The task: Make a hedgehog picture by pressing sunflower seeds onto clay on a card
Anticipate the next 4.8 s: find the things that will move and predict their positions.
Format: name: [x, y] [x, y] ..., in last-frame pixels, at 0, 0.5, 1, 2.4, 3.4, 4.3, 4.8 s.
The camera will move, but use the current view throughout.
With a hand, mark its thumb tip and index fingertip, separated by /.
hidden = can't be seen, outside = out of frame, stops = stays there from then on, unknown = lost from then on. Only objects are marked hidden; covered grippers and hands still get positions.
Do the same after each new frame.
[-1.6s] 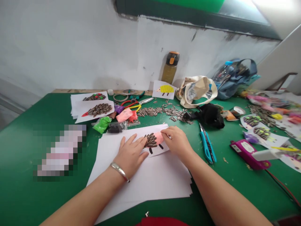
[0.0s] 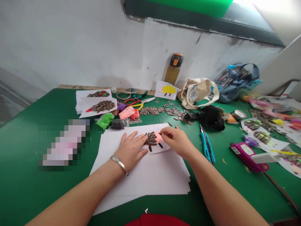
right hand: [164, 135]/[160, 137] [162, 136]/[159, 141] [160, 136]/[158, 142] [168, 130]/[166, 135] [162, 136]/[162, 142] [161, 137]/[161, 144] [160, 138]/[159, 144]

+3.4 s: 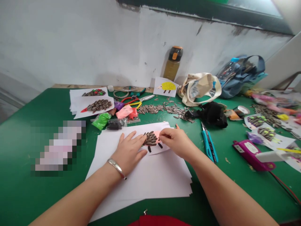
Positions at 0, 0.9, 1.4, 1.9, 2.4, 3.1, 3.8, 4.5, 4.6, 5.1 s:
left hand: [144, 150]/[147, 138] [144, 150]/[147, 138] [144, 150]/[147, 138] [144, 150]/[147, 138] [144, 150]/[147, 138] [144, 150]/[147, 138] [144, 150]/[147, 139] [144, 150]/[147, 138] [144, 150]/[147, 138] [151, 147]/[149, 134]
right hand: [162, 136]/[162, 142] [161, 137]/[161, 144] [160, 138]/[158, 144] [164, 138]/[166, 148] [164, 139]/[166, 149] [166, 137]/[167, 146] [162, 137]/[155, 138] stops

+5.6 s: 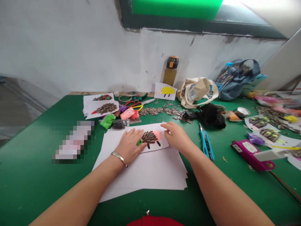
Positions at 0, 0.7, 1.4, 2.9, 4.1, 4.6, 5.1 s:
left hand: [144, 143]/[144, 132] [135, 137]/[141, 135] [133, 142]/[146, 139] [132, 134]/[137, 132] [142, 140]/[146, 136] [145, 147]/[149, 138] [146, 147]/[149, 138]
right hand: [166, 132]/[159, 127] [163, 135]/[154, 134] [159, 140]/[149, 142] [172, 117]/[168, 116] [158, 132]/[154, 134] [157, 133]/[154, 135] [156, 134]/[154, 138]

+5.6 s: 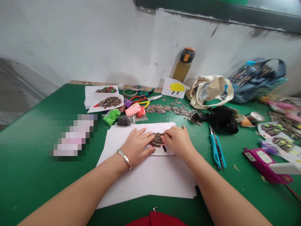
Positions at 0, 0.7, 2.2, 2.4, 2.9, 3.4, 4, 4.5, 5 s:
left hand: [153, 149]/[156, 138] [153, 148]/[157, 136] [145, 132]/[149, 129] [141, 130]/[146, 126] [142, 130]/[146, 128] [144, 135]/[149, 132] [144, 136]/[151, 136] [147, 139]/[151, 140] [148, 138]/[151, 142]
right hand: [167, 134]/[168, 141] [168, 134]/[167, 140] [159, 131]/[156, 135] [151, 133]/[150, 137] [156, 124]/[152, 128] [156, 131]/[151, 132] [155, 129]/[152, 135] [155, 130]/[151, 135] [153, 131]/[150, 135]

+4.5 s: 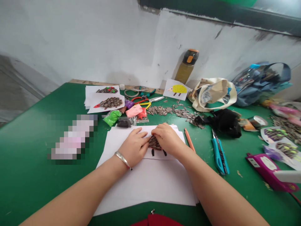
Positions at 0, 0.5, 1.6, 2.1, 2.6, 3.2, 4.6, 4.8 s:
right hand: [156, 133]/[152, 137] [154, 134]/[151, 138] [159, 136]/[157, 140] [158, 137]/[157, 141] [157, 138]/[157, 142] [170, 128]/[163, 128] [178, 124]/[172, 122] [179, 122]/[172, 119]

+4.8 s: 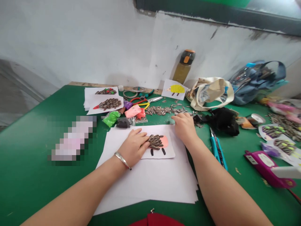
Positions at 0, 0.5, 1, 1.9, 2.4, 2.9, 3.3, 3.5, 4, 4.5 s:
striped sunflower seed: hidden [168, 121] [163, 136] [162, 137] [162, 137] hidden hidden hidden hidden hidden
right hand: [178, 121]/[171, 119] [170, 122]/[167, 122] [168, 135]/[163, 136] [166, 137]/[162, 139] [167, 136]/[162, 139] [167, 136]/[163, 139] [166, 136]/[162, 140] [164, 138]/[161, 141] [169, 137]/[169, 143] [166, 139]/[167, 144]

